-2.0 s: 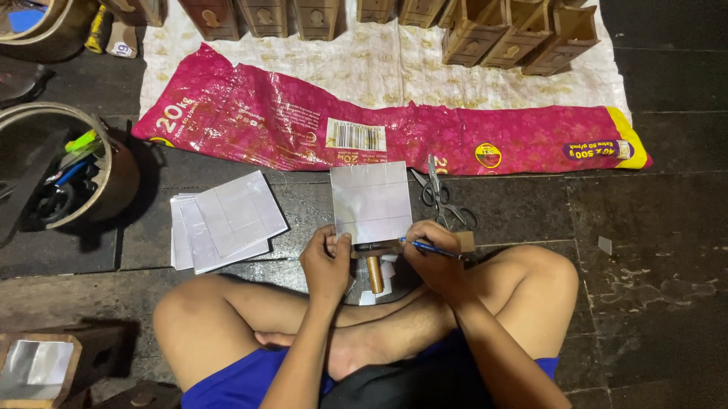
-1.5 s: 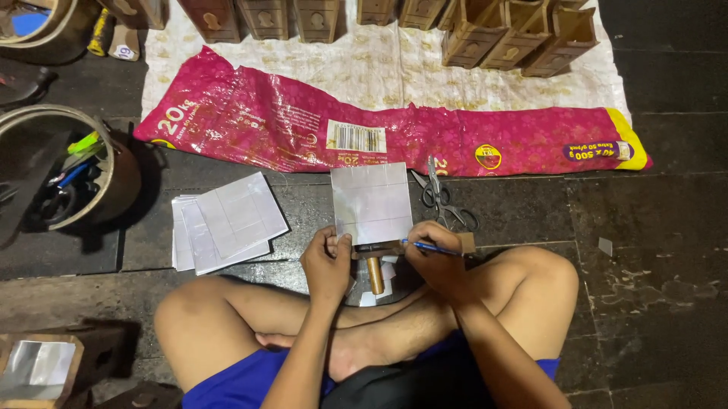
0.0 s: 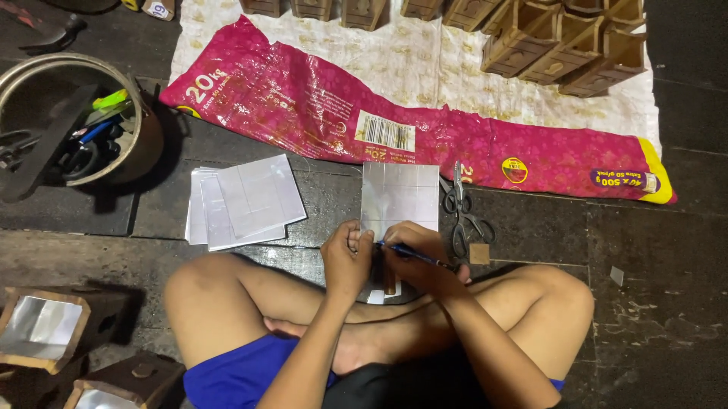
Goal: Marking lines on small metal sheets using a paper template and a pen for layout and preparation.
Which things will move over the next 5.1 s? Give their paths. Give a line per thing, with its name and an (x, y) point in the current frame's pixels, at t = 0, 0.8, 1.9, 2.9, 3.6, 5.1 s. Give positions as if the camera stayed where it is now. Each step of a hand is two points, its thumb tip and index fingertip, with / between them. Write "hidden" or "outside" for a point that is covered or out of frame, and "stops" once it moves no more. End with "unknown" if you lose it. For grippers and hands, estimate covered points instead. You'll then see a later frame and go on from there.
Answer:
square metal sheet with grid lines: (400, 198) (400, 198) (400, 203) (436, 247) (409, 272) (407, 264)
blue pen: (414, 254) (418, 252) (459, 241) (512, 223) (477, 228) (550, 217)
left hand: (367, 233)/(363, 227) (367, 233)/(363, 227) (397, 233)/(369, 220) (402, 226)/(399, 200) (388, 246)/(379, 232) (374, 228)/(370, 225)
right hand: (381, 248)/(388, 250) (380, 244)/(387, 249) (416, 237)/(433, 228) (466, 213)/(466, 226) (435, 239)/(438, 249) (518, 221)/(514, 230)

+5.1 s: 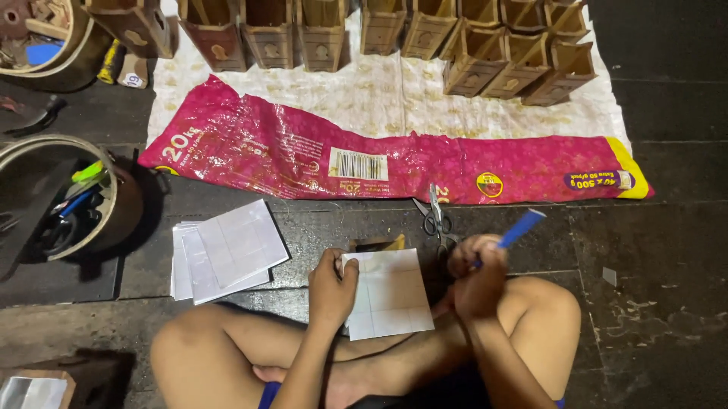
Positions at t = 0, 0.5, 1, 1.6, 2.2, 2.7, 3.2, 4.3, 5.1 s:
blue pen: (512, 234) hidden hidden (443, 259) (440, 266) (444, 268) (442, 267) (442, 268) (443, 274)

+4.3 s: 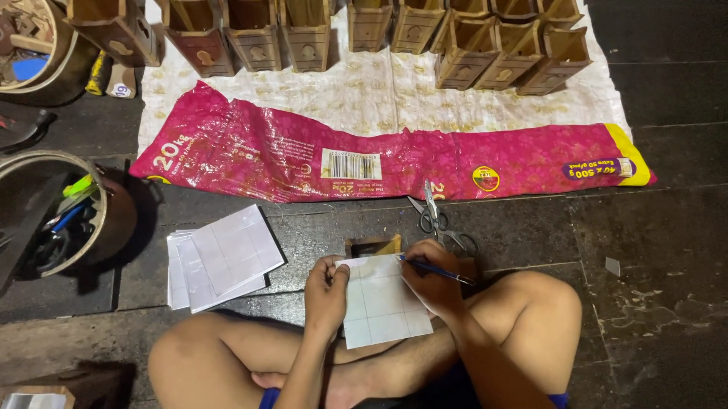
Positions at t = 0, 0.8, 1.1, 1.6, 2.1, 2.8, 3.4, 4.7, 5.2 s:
blue pen: (437, 270) (437, 276) (437, 277) (436, 274) (435, 272) (433, 272) (434, 271) (435, 261) (392, 270)
right hand: (407, 262)/(407, 263) (405, 263)/(409, 266) (407, 263)/(409, 267) (407, 261)/(409, 266) (406, 260)/(408, 265) (405, 261)/(407, 266) (406, 261)/(408, 265) (411, 253)/(416, 255) (365, 265)/(369, 270)

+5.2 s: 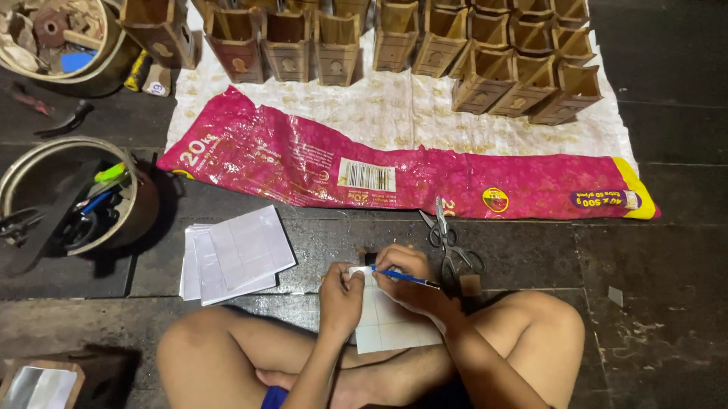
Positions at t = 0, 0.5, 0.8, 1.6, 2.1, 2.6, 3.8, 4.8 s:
square metal sheet with grid lines: (394, 311) (394, 310) (394, 312) (387, 269) (385, 248) stops
blue pen: (404, 277) (403, 274) (403, 274) (465, 282) (448, 271) (451, 273) (465, 313) (455, 300)
left hand: (357, 273)/(357, 273) (357, 272)/(359, 274) (357, 272)/(358, 275) (350, 253)/(341, 236) (361, 273)/(353, 257) (361, 275)/(357, 269) stops
right hand: (378, 271)/(382, 275) (373, 272)/(380, 274) (373, 272)/(379, 275) (420, 281)/(428, 285) (410, 272)/(414, 263) (414, 270)/(419, 266) (423, 292)/(433, 294) (418, 285)/(426, 290)

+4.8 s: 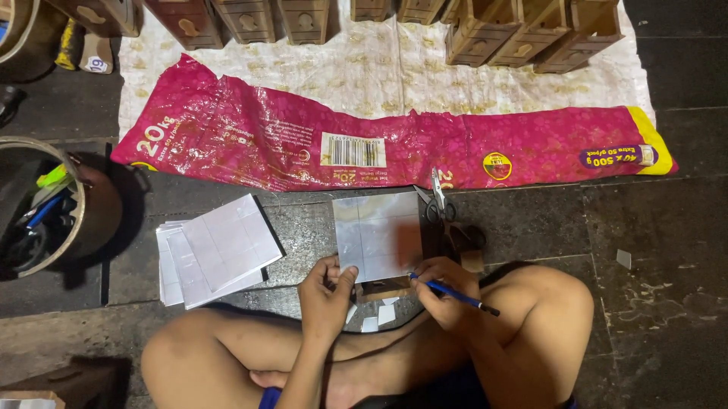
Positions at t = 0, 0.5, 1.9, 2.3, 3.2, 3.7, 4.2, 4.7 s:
blue pen: (455, 294) (455, 293) (455, 294) (454, 295) (454, 295) (455, 298) (457, 297) (475, 296)
right hand: (413, 278)/(422, 284) (414, 278)/(421, 285) (414, 278)/(421, 286) (414, 279)/(423, 286) (413, 278)/(423, 287) (413, 278)/(422, 283) (414, 279)/(419, 279) (430, 263)/(439, 270)

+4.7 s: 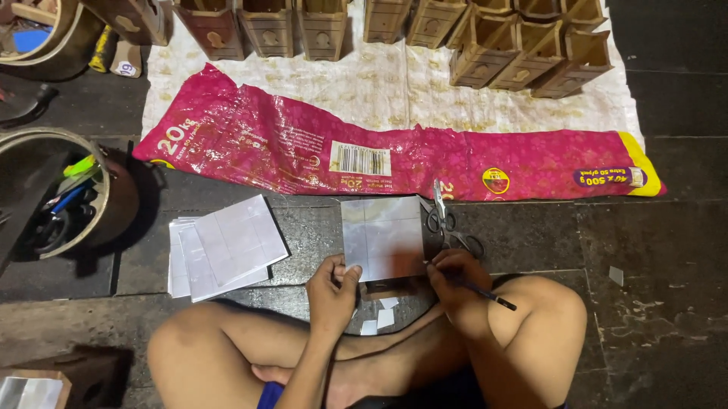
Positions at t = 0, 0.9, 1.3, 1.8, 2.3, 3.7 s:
square metal sheet with grid lines: (382, 239) (383, 236) (384, 236) (382, 238) (378, 236) (295, 284)
blue pen: (475, 287) (404, 289) (405, 288) (473, 287) (471, 262) (408, 335)
left hand: (356, 267)/(351, 261) (356, 270)/(354, 263) (357, 270)/(354, 262) (355, 268)/(352, 262) (352, 268)/(348, 266) (314, 344)/(252, 289)
right hand: (432, 264)/(440, 271) (373, 286)/(374, 286) (373, 284)/(375, 287) (423, 267)/(424, 267) (434, 257)/(439, 254) (431, 223)/(449, 222)

